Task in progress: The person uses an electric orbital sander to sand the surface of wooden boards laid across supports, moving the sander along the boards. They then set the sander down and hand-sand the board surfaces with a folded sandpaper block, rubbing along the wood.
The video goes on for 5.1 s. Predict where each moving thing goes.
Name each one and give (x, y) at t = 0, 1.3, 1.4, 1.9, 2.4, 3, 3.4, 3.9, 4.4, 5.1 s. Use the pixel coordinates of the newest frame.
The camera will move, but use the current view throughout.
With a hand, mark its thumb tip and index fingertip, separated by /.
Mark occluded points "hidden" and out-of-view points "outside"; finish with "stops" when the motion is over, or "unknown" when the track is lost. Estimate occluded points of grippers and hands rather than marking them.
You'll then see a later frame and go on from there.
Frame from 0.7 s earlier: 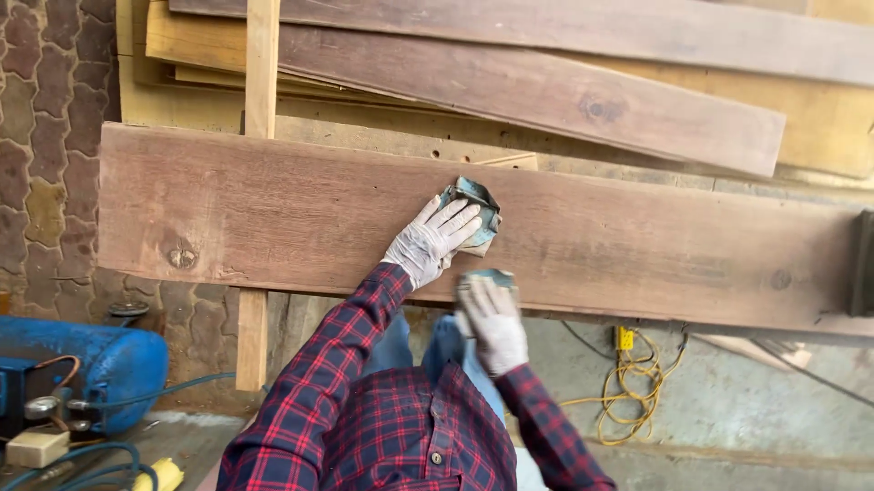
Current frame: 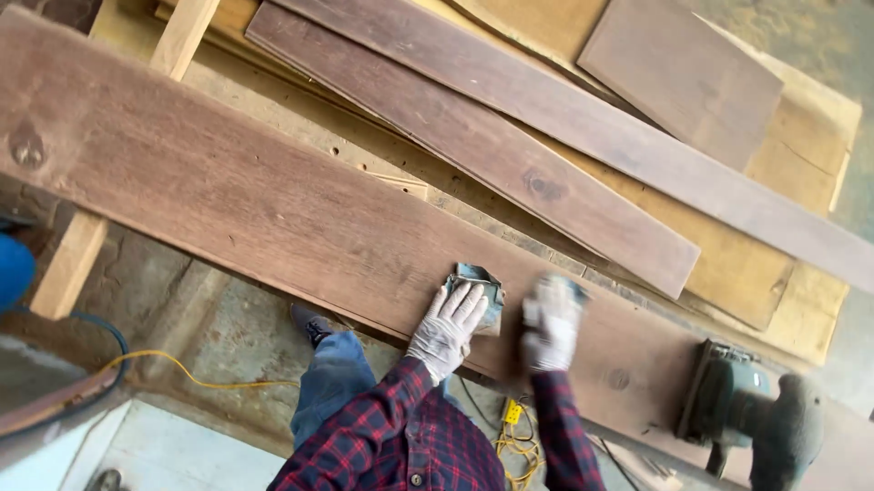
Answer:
crumpled blue-grey sandpaper: (474, 297) (272, 227) (271, 225) (271, 224) (268, 216) (260, 213) (253, 213) (226, 196) (214, 183) (204, 183)
folded blue-grey sandpaper block: (560, 297) (313, 161) (271, 137) (333, 181) (442, 257) (381, 209) (444, 223) (438, 266) (283, 192) (301, 245)
left hand: (461, 333)/(476, 291) (306, 253)/(267, 218) (306, 254)/(268, 218) (309, 252)/(267, 217) (306, 245)/(266, 210) (296, 238)/(259, 205) (291, 241)/(254, 207) (255, 224)/(227, 188) (247, 214)/(212, 173) (240, 212)/(203, 174)
right hand: (544, 326)/(542, 288) (307, 191)/(289, 164) (275, 171)/(252, 145) (329, 209)/(310, 183) (426, 275)/(406, 251) (377, 243)/(356, 215) (433, 252)/(420, 226) (421, 289)/(407, 263) (280, 226)/(259, 196) (291, 281)/(277, 253)

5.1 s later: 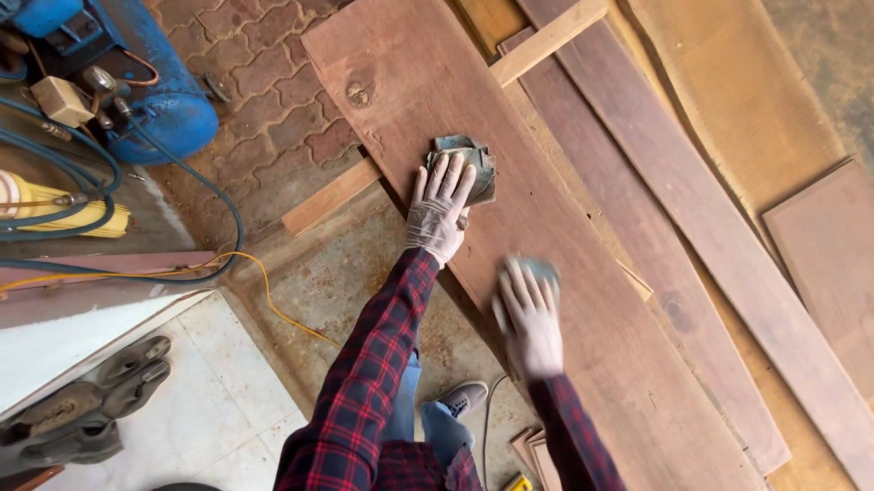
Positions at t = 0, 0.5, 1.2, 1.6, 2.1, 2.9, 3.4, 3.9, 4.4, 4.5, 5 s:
crumpled blue-grey sandpaper: (462, 168) (462, 161) (593, 264) (701, 431) (564, 249) (565, 241) (575, 242) (569, 239) (565, 233) (564, 230) (639, 357)
folded blue-grey sandpaper block: (530, 280) (471, 256) (696, 465) outside (603, 335) (754, 457) (678, 397) (613, 394) (659, 476) (605, 445) outside
left hand: (468, 206)/(471, 163) (469, 198)/(473, 158) (574, 299)/(590, 270) (676, 446)/(705, 418) (558, 284)/(577, 247) (557, 279)/(577, 244) (565, 277)/(586, 243) (559, 274)/(583, 239) (555, 266)/(577, 232) (556, 264)/(577, 231) (623, 397)/(645, 361)
right hand: (498, 302)/(503, 272) (458, 290)/(450, 254) (668, 455)/(683, 441) outside/(699, 470) (607, 378)/(616, 333) (695, 444)/(721, 403) (654, 415)/(679, 387) (597, 418)/(622, 387) (646, 484)/(676, 474) (623, 478)/(655, 470) (671, 481)/(692, 476)

